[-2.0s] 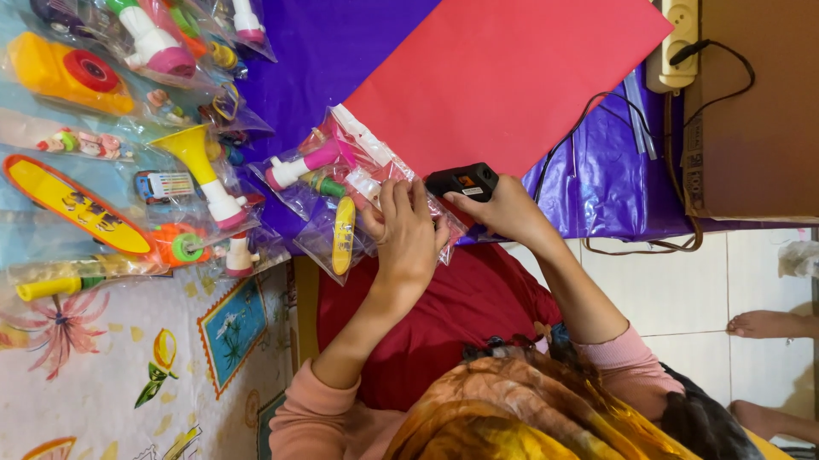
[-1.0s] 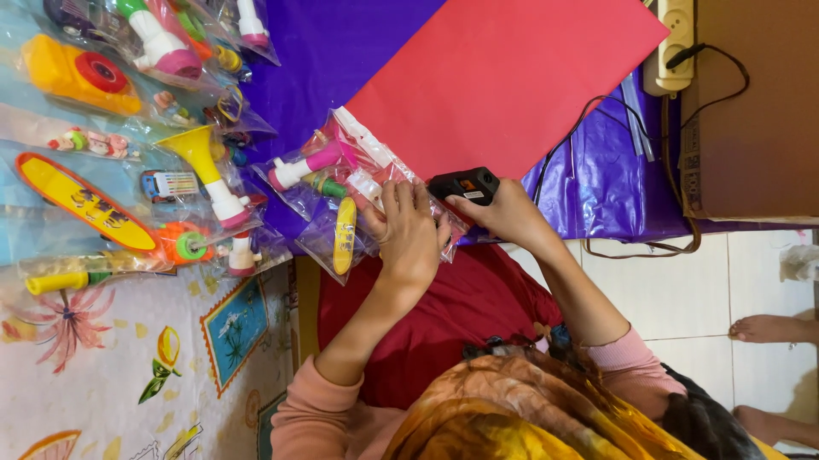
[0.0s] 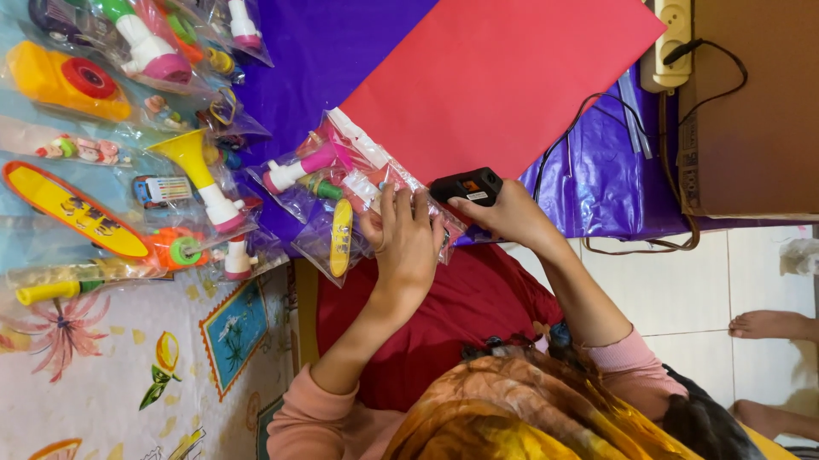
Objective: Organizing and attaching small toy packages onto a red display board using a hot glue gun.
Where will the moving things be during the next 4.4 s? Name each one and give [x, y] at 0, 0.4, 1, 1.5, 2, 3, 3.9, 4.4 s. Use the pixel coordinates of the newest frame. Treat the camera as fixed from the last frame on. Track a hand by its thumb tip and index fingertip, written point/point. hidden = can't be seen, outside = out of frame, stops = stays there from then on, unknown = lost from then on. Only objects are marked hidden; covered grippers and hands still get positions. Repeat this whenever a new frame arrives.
clear toy packet with orange camera and dark car: [426, 238] [424, 237] [422, 238] [414, 239] stops
right hand: [457, 203]/[466, 202] [459, 206]/[469, 209] [463, 205]/[474, 214] [463, 205]/[474, 217] [465, 208]/[474, 217] [469, 211]/[480, 220] stops

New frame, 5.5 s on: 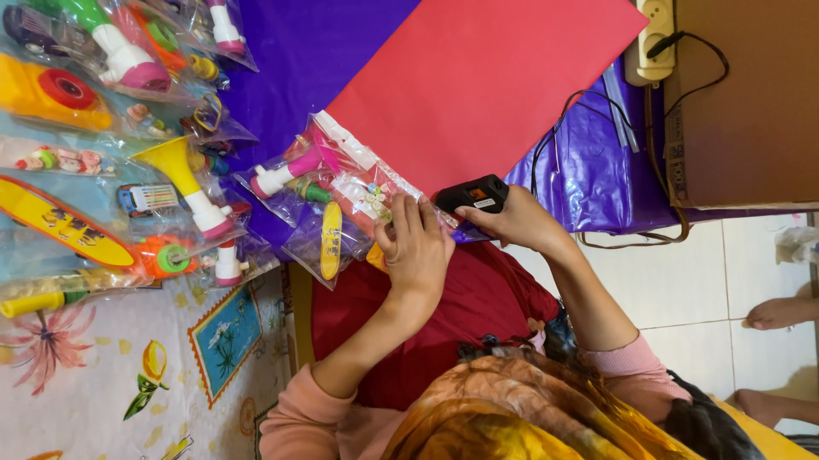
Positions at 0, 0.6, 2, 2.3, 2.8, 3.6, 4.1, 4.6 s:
black hot glue gun: [475, 195] [476, 196] [483, 200] [483, 201] [486, 202] stops
left hand: [442, 225]/[424, 199] [447, 223]/[426, 200] [452, 223]/[431, 204] [447, 216]/[431, 201] [450, 229]/[432, 204] [447, 222]/[437, 206] [442, 227]/[439, 207] [455, 237]/[437, 207]
right hand: [468, 216]/[473, 216] [468, 216]/[472, 214] [476, 221]/[478, 218] [478, 222]/[478, 216] stops

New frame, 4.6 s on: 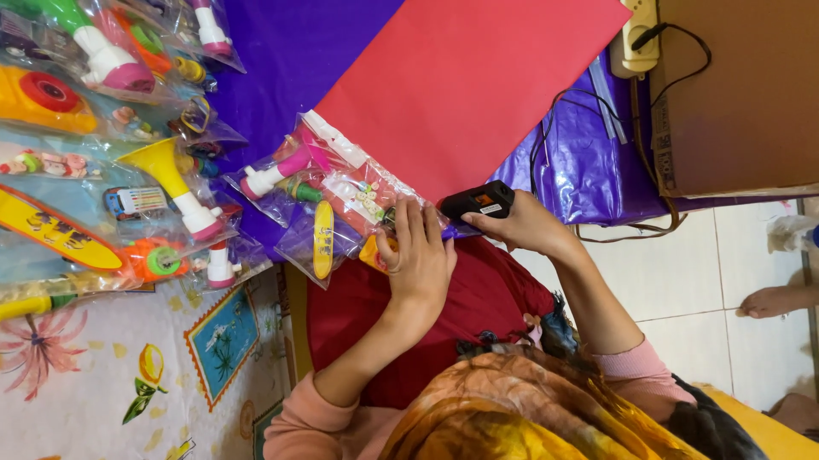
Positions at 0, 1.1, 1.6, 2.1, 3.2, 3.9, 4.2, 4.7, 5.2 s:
left hand: [447, 234]/[428, 204] [445, 228]/[434, 205] [442, 232]/[431, 204] [448, 236]/[438, 209] [444, 239]/[441, 213] stops
right hand: [474, 221]/[475, 215] [477, 223]/[479, 221] [477, 223]/[480, 222] [476, 222]/[482, 226] [482, 225]/[487, 230] stops

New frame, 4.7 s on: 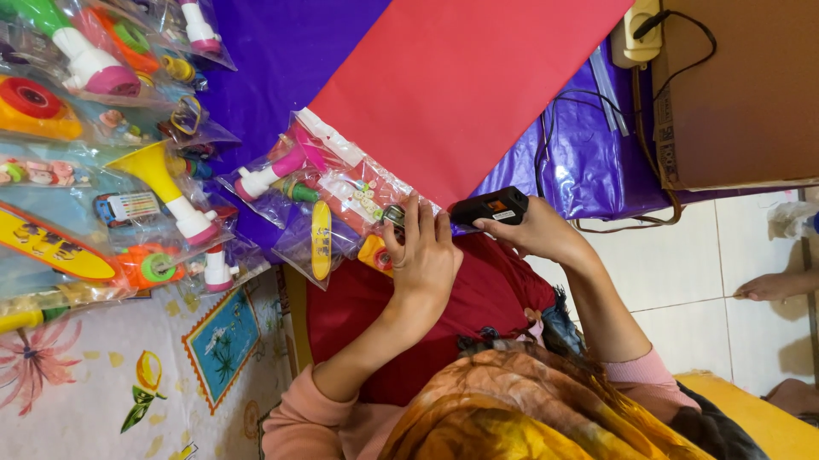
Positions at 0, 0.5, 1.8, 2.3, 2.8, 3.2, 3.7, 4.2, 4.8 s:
black hot glue gun: [493, 207] [491, 209] [500, 215] [494, 179] [501, 177] [492, 165] [496, 161] stops
left hand: [442, 235]/[441, 211] [437, 237]/[442, 211] [440, 241]/[442, 212] [440, 233]/[448, 218] [442, 226]/[439, 208] [444, 230]/[448, 217] [446, 218]/[443, 218] stops
right hand: [482, 227]/[489, 229] [485, 230]/[489, 227] [494, 230]/[507, 212] [497, 196]/[505, 170] [505, 190]/[511, 163] [519, 188]/[506, 149] stops

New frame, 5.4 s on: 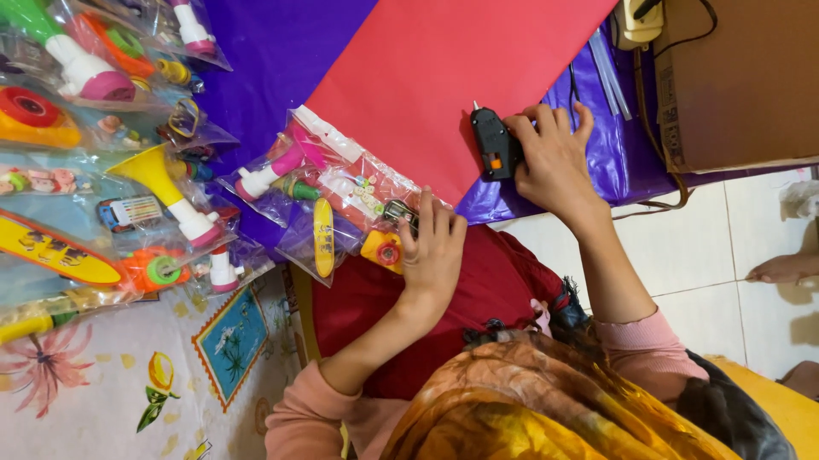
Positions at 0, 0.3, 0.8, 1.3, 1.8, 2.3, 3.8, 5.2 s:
clear toy packet with orange camera and dark car: [393, 234] [389, 232] [409, 233] [407, 240] [410, 242] [407, 246] [418, 240] [414, 235]
left hand: [447, 216]/[451, 216] [458, 226]/[447, 204] [408, 204]/[403, 163] [406, 213]/[401, 170] [410, 211]/[405, 170] [407, 204]/[405, 175] [406, 197]/[399, 180] [410, 197]/[401, 176]
right hand: [530, 160]/[510, 124] [531, 164]/[507, 124] [468, 202]/[438, 183] [440, 215]/[411, 180] [458, 234]/[422, 190] [464, 230]/[429, 191] [480, 228]/[447, 202] [454, 192]/[427, 164]

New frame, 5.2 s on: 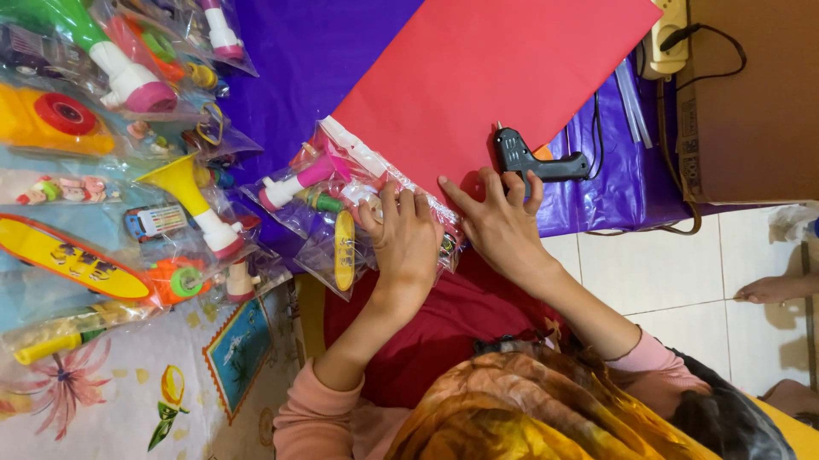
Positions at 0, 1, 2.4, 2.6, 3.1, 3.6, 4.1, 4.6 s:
left hand: [426, 213]/[418, 192] [427, 211]/[420, 193] [428, 214]/[420, 193] [427, 214]/[419, 193] [429, 197]/[422, 177] [510, 260]/[512, 268] [425, 205]/[429, 207] [418, 212]/[416, 199]
right hand: [471, 211]/[446, 182] [440, 184]/[453, 182] [452, 200]/[459, 197] [469, 195]/[466, 201] [540, 161]/[535, 163] [546, 195]/[537, 194] [603, 161]/[603, 152] [541, 161]/[542, 172]

